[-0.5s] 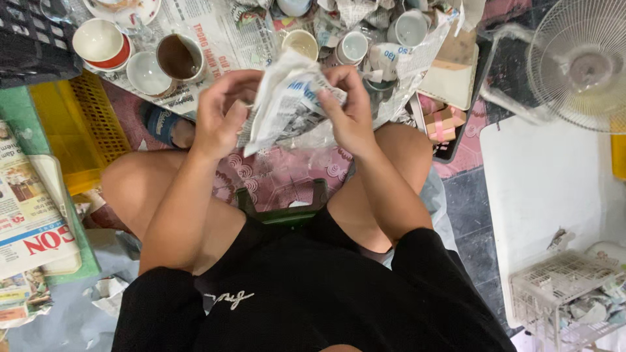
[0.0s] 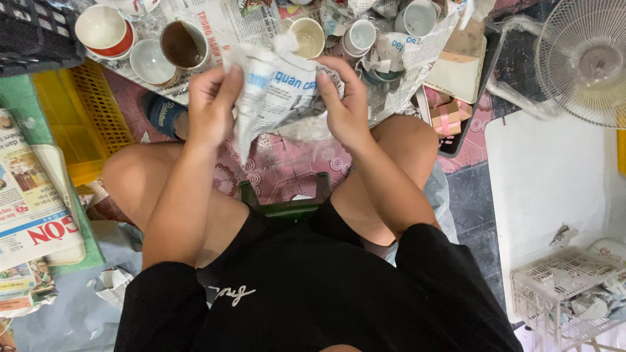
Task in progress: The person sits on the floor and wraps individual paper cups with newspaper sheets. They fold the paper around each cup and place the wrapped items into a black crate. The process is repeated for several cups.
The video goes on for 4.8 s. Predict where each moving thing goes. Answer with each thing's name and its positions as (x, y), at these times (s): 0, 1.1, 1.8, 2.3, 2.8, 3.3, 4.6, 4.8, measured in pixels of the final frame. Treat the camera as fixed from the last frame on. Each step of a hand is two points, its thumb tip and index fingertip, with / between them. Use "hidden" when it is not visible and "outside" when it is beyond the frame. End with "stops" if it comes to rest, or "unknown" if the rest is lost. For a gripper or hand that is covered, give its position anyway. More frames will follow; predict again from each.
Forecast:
newspaper sheet with blue headline: (274, 94) (227, 94) (186, 228) (169, 210) (173, 203) (177, 199) (168, 196) (168, 217)
small cup with cream-white interior: (101, 28) (101, 28) (101, 28) (101, 33) (101, 38) (102, 42) (163, 213) (172, 215)
left hand: (238, 72)/(248, 82) (127, 72)/(136, 64) (170, 220)/(145, 219) (221, 187)/(177, 152) (226, 190)/(197, 155) (219, 189)/(200, 161) (248, 231)/(236, 211) (212, 236)/(198, 234)
right hand: (320, 77)/(316, 64) (339, 145)/(329, 143) (271, 227)/(259, 234) (261, 192)/(243, 192) (165, 118)/(139, 109) (110, 69)/(109, 57) (213, 224)/(202, 222) (215, 226)/(210, 221)

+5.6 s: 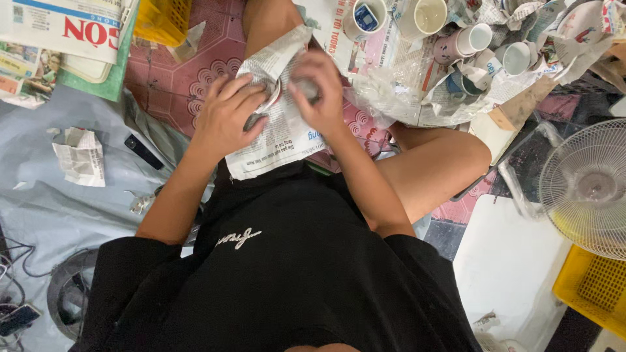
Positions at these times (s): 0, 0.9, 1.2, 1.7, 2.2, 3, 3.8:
newspaper sheet with blue headline: (272, 112) (277, 129) (279, 133) (272, 132) (257, 120) (262, 93) (265, 88)
small cup with cream-white interior: (262, 93) (274, 87) (275, 93) (271, 100) hidden hidden hidden
left hand: (264, 119)/(266, 97) (272, 115)/(274, 99) (264, 112)/(267, 97) (260, 85)/(266, 66) (263, 91)/(272, 72) (256, 112)/(257, 98) (262, 92)/(266, 80)
right hand: (288, 87)/(297, 75) (280, 89)/(276, 75) (279, 112)/(278, 88) (299, 120)/(309, 97) (267, 141)/(262, 99) (272, 114)/(266, 97) (269, 112)/(265, 93)

